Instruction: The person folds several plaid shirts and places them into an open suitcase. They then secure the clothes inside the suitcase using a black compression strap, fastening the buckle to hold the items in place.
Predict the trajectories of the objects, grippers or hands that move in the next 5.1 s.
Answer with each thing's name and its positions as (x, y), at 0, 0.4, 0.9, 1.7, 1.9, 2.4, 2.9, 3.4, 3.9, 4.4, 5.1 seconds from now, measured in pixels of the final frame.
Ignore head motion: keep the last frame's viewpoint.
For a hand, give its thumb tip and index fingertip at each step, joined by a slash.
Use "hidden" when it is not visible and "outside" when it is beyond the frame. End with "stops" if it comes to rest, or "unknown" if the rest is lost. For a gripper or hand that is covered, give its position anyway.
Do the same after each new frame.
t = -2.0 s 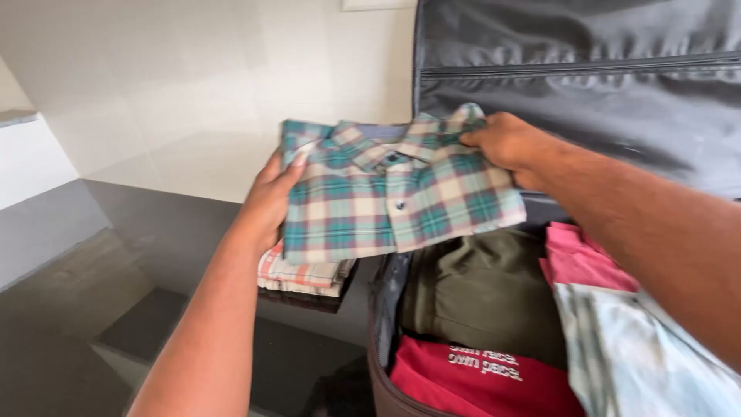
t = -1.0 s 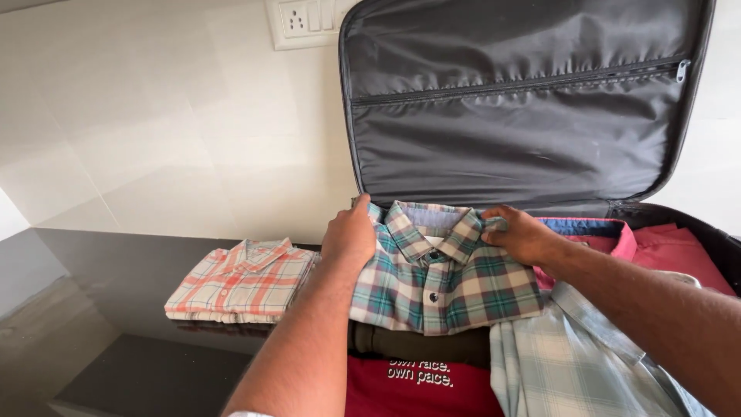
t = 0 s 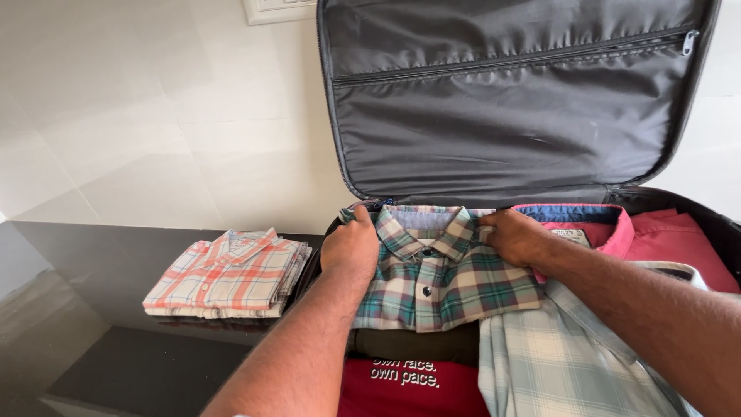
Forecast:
green plaid shirt: (435, 273) (436, 277) (436, 275) (427, 285) (436, 332) (437, 362) (435, 371) (420, 377) (425, 388) (426, 384) (431, 386)
left hand: (360, 237)/(352, 218) (361, 240)/(349, 225) (360, 230)/(356, 221) (329, 215)/(337, 214) (333, 239)/(341, 238) (322, 322)/(335, 265) (330, 311)/(331, 282) outside/(357, 274) outside/(345, 288) outside/(322, 299) outside/(334, 300)
right hand: (481, 236)/(476, 227) (481, 239)/(474, 231) (484, 238)/(477, 227) (493, 234)/(490, 225) (503, 273)/(503, 259) (505, 350)/(507, 284) (529, 387)/(523, 292) outside/(425, 327) outside/(437, 321) outside/(453, 325) outside/(453, 313)

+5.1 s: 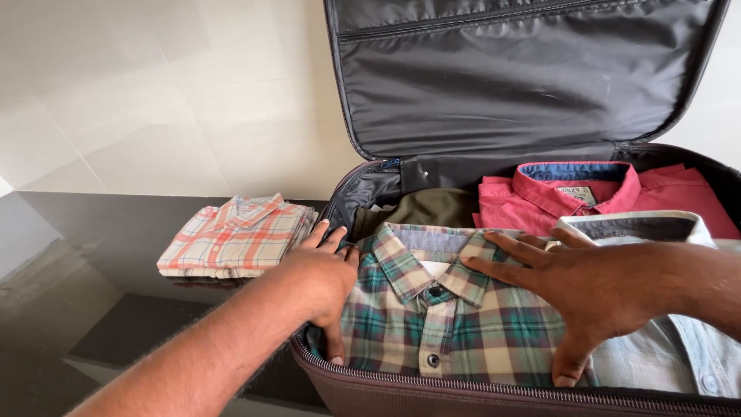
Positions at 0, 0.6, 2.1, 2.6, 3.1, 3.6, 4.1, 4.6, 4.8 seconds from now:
left hand: (336, 372)/(350, 249) (332, 373)/(349, 245) (401, 347)/(407, 205) (430, 360)/(439, 229) (429, 362)/(437, 231) (430, 361)/(438, 230) (433, 361)/(440, 230) (465, 287)/(432, 197) (466, 302)/(430, 224)
right hand: (569, 389)/(467, 251) (561, 390)/(465, 254) (464, 289)/(465, 213) (462, 313)/(468, 228) (463, 314)/(466, 232) (465, 311)/(469, 231) (468, 312)/(473, 231) (473, 270)/(470, 211) (465, 281)/(471, 218)

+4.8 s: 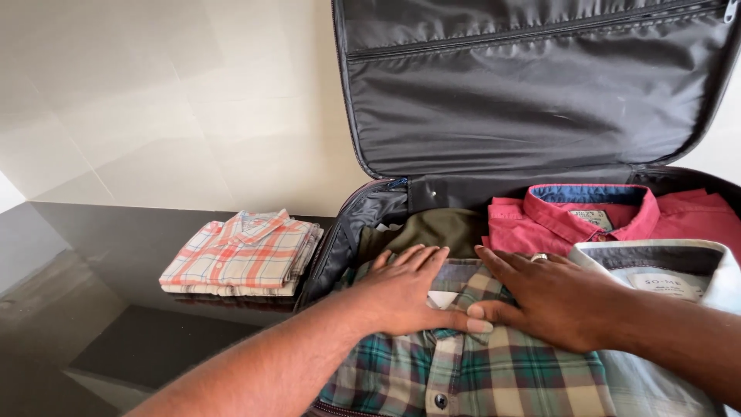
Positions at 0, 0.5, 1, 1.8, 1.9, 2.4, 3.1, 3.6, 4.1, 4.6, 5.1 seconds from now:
green plaid shirt: (456, 347) (448, 344) (441, 343) (461, 343) (460, 341) (464, 340) (454, 343) (469, 341) (385, 305) stops
orange and white plaid shirt: (237, 254) (237, 254) (237, 254) (237, 254) (237, 254) (237, 254) (237, 254) (237, 254) (237, 254) (212, 242) (215, 232)
left hand: (476, 331)/(439, 246) (446, 254)/(407, 217) (421, 244)/(398, 256) (387, 241)/(392, 241) (387, 239)/(391, 241) (387, 230)/(388, 233) (414, 190)/(420, 207) (440, 241)/(424, 216) (337, 201)/(330, 204) (263, 283)/(259, 245) (256, 258)/(248, 236)
right hand: (476, 311)/(481, 243) (461, 321)/(457, 230) (457, 325)/(454, 258) (452, 276)/(441, 258) (450, 284)/(445, 261) (454, 285)/(452, 260) (456, 252)/(473, 248) (452, 264)/(457, 245) (402, 237)/(399, 205) (254, 232)/(259, 217) (271, 238)/(274, 227)

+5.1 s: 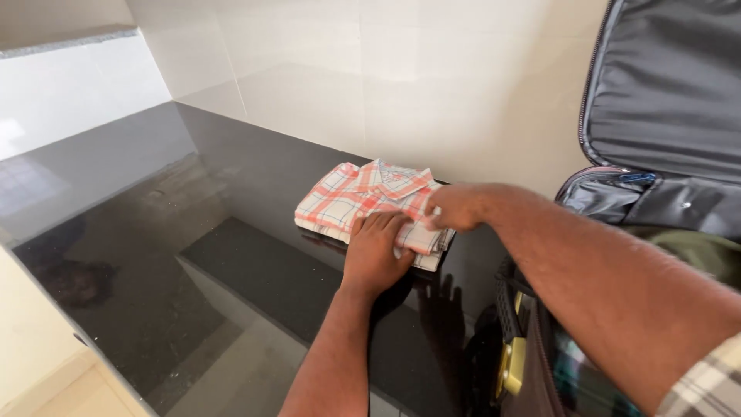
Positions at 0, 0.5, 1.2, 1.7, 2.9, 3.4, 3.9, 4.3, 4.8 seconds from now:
orange and white plaid shirt: (368, 203) (372, 199) (370, 212) (362, 215) (382, 237) (386, 233) (387, 235) stops
left hand: (410, 250)/(407, 218) (401, 224)/(406, 208) (463, 264)/(451, 278) (333, 224)/(360, 210) (344, 233)/(346, 233) (338, 230)/(336, 233) stops
right hand: (429, 228)/(430, 212) (415, 170)/(441, 182) (422, 200)/(427, 192) (416, 204)/(412, 201) (434, 208)/(433, 194) (432, 194)/(432, 195) (435, 196)/(430, 191) (433, 206)/(429, 191) (431, 215)/(422, 196)

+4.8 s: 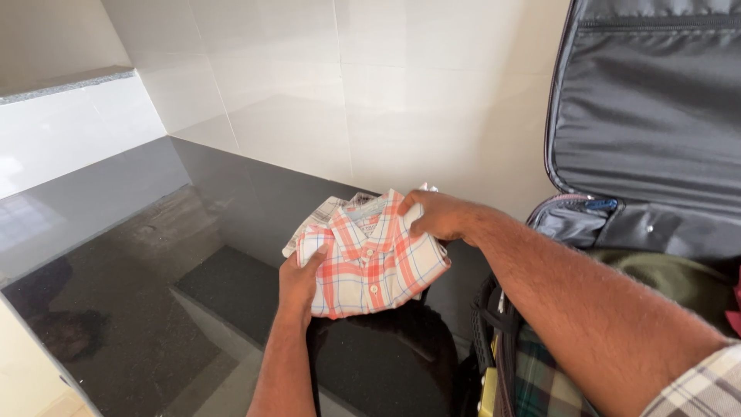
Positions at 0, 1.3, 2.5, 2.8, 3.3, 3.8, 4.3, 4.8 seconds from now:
orange and white plaid shirt: (370, 259) (531, 174) outside outside outside outside outside outside
left hand: (322, 251)/(320, 249) (418, 130)/(412, 118) outside (688, 212)/(627, 210) (700, 257)/(660, 200) (694, 281)/(656, 226) (719, 262)/(675, 224) outside
right hand: (412, 234)/(403, 215) (663, 128)/(648, 105) outside outside outside outside outside outside

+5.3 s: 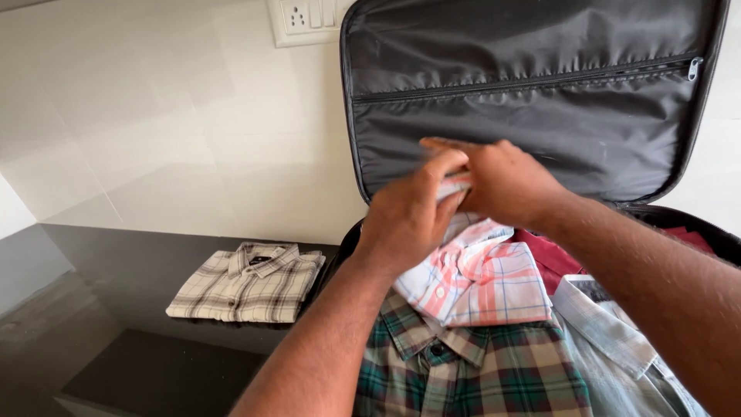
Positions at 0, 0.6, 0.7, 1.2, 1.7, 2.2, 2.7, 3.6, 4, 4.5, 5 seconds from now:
orange and white plaid shirt: (469, 272) (469, 170) (472, 169) (436, 230) (442, 268) (439, 268) (430, 268) stops
left hand: (462, 197)/(452, 157) (428, 246)/(422, 225) (415, 236)/(412, 220) (358, 193)/(343, 184) (367, 226)/(367, 203) (373, 242)/(362, 232) (373, 236)/(366, 219) (363, 237)/(366, 231) (399, 251)/(384, 223) (410, 259)/(383, 230) (411, 252)/(382, 239)
right hand: (450, 208)/(439, 149) (513, 121)/(522, 119) (530, 112)/(532, 112) (492, 191)/(492, 195) (486, 248)/(474, 235) (496, 254)/(471, 224) (471, 255)/(482, 228) (472, 257)/(491, 235) (442, 261)/(453, 230) (447, 281)/(436, 263) (441, 269)/(450, 240)

